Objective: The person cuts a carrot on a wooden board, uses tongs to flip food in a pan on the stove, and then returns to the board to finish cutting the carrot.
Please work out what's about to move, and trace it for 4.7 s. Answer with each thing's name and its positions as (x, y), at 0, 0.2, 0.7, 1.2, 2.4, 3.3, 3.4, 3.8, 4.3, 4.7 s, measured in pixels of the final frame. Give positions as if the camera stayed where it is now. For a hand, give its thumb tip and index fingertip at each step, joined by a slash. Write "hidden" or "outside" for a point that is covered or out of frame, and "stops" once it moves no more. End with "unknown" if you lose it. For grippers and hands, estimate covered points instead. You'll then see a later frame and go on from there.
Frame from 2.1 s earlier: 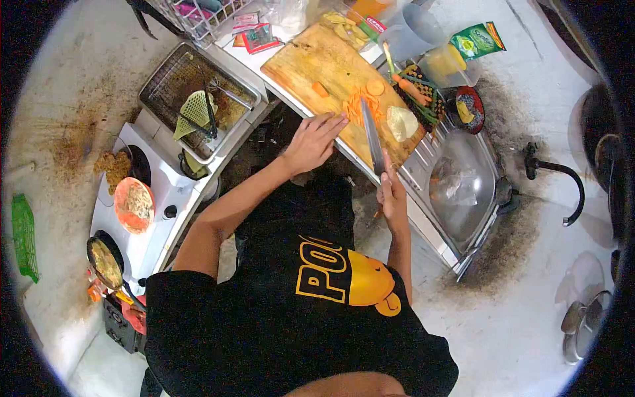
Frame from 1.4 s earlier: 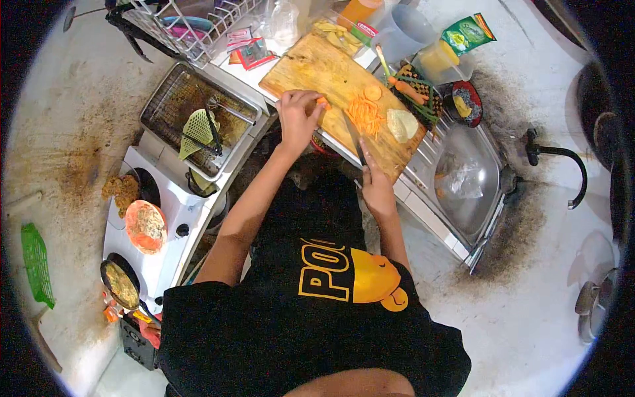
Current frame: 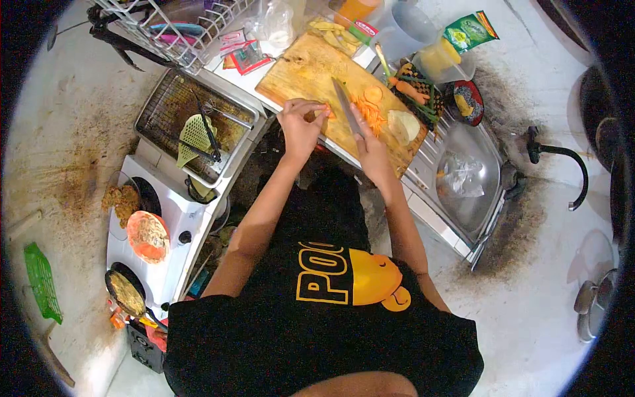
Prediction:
kitchen knife: (352, 121) (343, 122) (343, 135) (341, 128) (361, 130) (339, 128) (339, 127) (341, 131) (359, 131) (340, 122)
left hand: (326, 113)/(323, 107) (325, 113)/(323, 107) (324, 112)/(323, 109) (323, 113)/(321, 111) (319, 83)/(318, 72) (324, 111)/(322, 107) (326, 108)/(323, 104) (372, 69)/(373, 44) (318, 52)/(319, 45) (321, 105)/(320, 102)
right hand: (359, 132)/(353, 106) (358, 149)/(347, 119) (359, 160)/(342, 127) (353, 158)/(342, 121) (364, 144)/(370, 118) (346, 156)/(337, 120) (344, 153)/(338, 118) (346, 153)/(342, 116) (358, 148)/(362, 120) (344, 153)/(347, 118)

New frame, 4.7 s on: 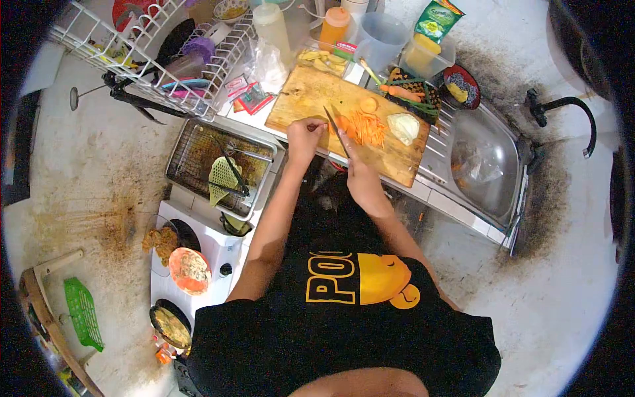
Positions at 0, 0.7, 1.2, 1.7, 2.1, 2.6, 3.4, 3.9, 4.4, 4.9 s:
kitchen knife: (340, 137) (351, 141) (349, 150) (344, 146) (343, 140) (339, 132) (335, 131) (337, 134) (353, 133) (336, 141)
carrot chunk: (325, 126) (339, 127) (334, 131) (334, 133) (333, 131) stops
right hand: (351, 163)/(345, 132) (357, 170)/(356, 138) (358, 179)/(353, 150) (353, 173)/(347, 144) (350, 171)/(342, 139) (346, 162)/(339, 129) (343, 161)/(337, 128) (343, 157)/(335, 126) (356, 146)/(358, 116) (342, 166)/(339, 130)

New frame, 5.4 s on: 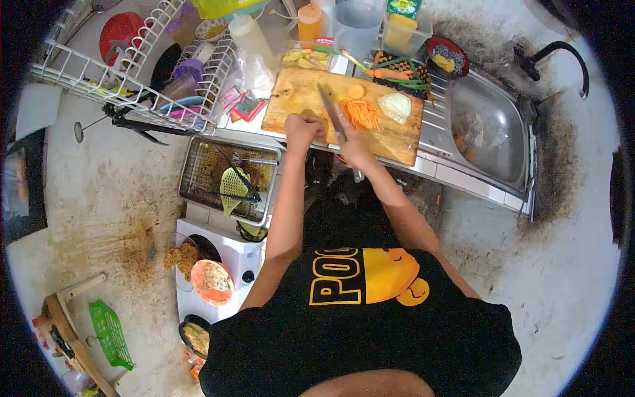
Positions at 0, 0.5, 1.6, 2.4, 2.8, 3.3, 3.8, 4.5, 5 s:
kitchen knife: (336, 121) (338, 119) (349, 142) (352, 116) (361, 109) (379, 104) (382, 133) (369, 143) (363, 137)
carrot slice: hidden hidden hidden hidden hidden (325, 111) (337, 100) (339, 132) (339, 135)
left hand: (321, 122)/(321, 125) (324, 120)/(319, 120) (325, 120)/(319, 120) (326, 121)/(326, 117) (350, 117)/(347, 109) (319, 109)/(314, 96) (336, 102)/(333, 95) (338, 133)/(331, 132) (337, 133)/(334, 139)
right hand: (338, 133)/(337, 104) (340, 134)/(341, 119) (364, 157)/(349, 130) (361, 124)/(358, 115) (366, 118)/(365, 127) (385, 117)/(384, 96) (392, 155)/(388, 133) (393, 156)/(378, 140) (391, 155)/(367, 135)

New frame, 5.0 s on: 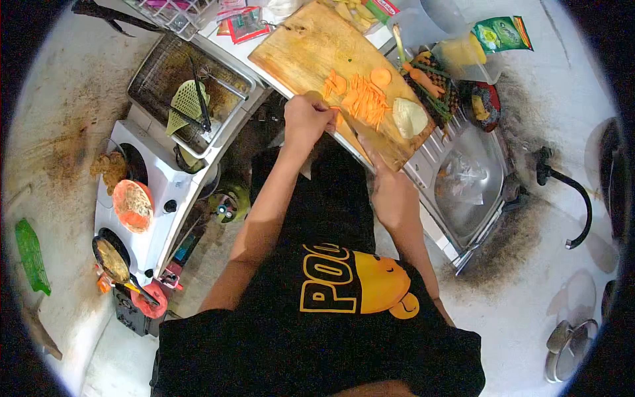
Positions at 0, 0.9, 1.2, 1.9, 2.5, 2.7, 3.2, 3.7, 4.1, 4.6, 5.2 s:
kitchen knife: (363, 139) (361, 137) (358, 138) (355, 147) (360, 148) (355, 149) (351, 134) (378, 140) (397, 149) (362, 152) (370, 150)
carrot slice: (335, 115) (336, 115) (334, 117) (335, 123) (340, 125) (340, 126) (341, 126) (355, 113) hidden hidden hidden
carrot slice: (338, 85) (338, 85) (338, 85) (338, 85) (338, 85) (338, 85) (338, 85) (338, 85) (339, 83) (355, 78) (341, 111)
left hand: (335, 111)/(328, 116) (333, 113)/(329, 119) (331, 114)/(329, 118) (337, 126)/(332, 126) (337, 125)/(334, 124) (336, 124)/(333, 122) (340, 126)/(337, 125) (348, 115)/(349, 105) (347, 88)/(343, 76) (361, 84)/(359, 76) (345, 113)/(339, 106)
right hand: (381, 176)/(369, 141) (390, 177)/(374, 140) (378, 172)/(361, 135) (367, 173)/(362, 142) (371, 172)/(369, 144) (363, 178)/(365, 147) (357, 154)/(363, 124) (378, 162)/(388, 134) (394, 173)/(407, 146) (371, 178)/(376, 150) (373, 174)/(378, 146)

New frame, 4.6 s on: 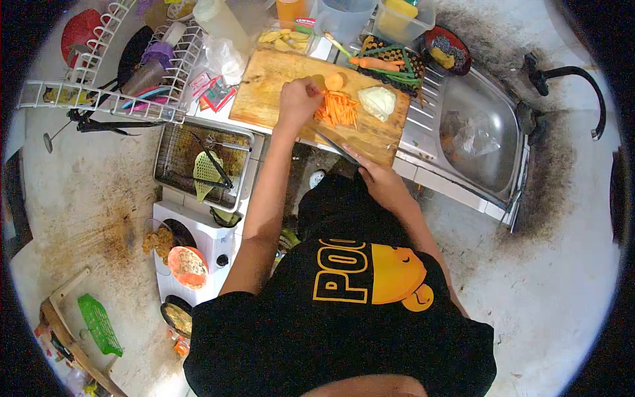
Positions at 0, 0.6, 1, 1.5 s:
carrot slice: (319, 93) (320, 126) stops
left hand: (321, 96)/(317, 90) (317, 126)/(310, 123) (317, 151)/(318, 127) (317, 154)/(320, 126)
right hand: (362, 170)/(350, 143) (363, 166)/(351, 139) (370, 165)/(350, 142) (374, 159)/(348, 139)

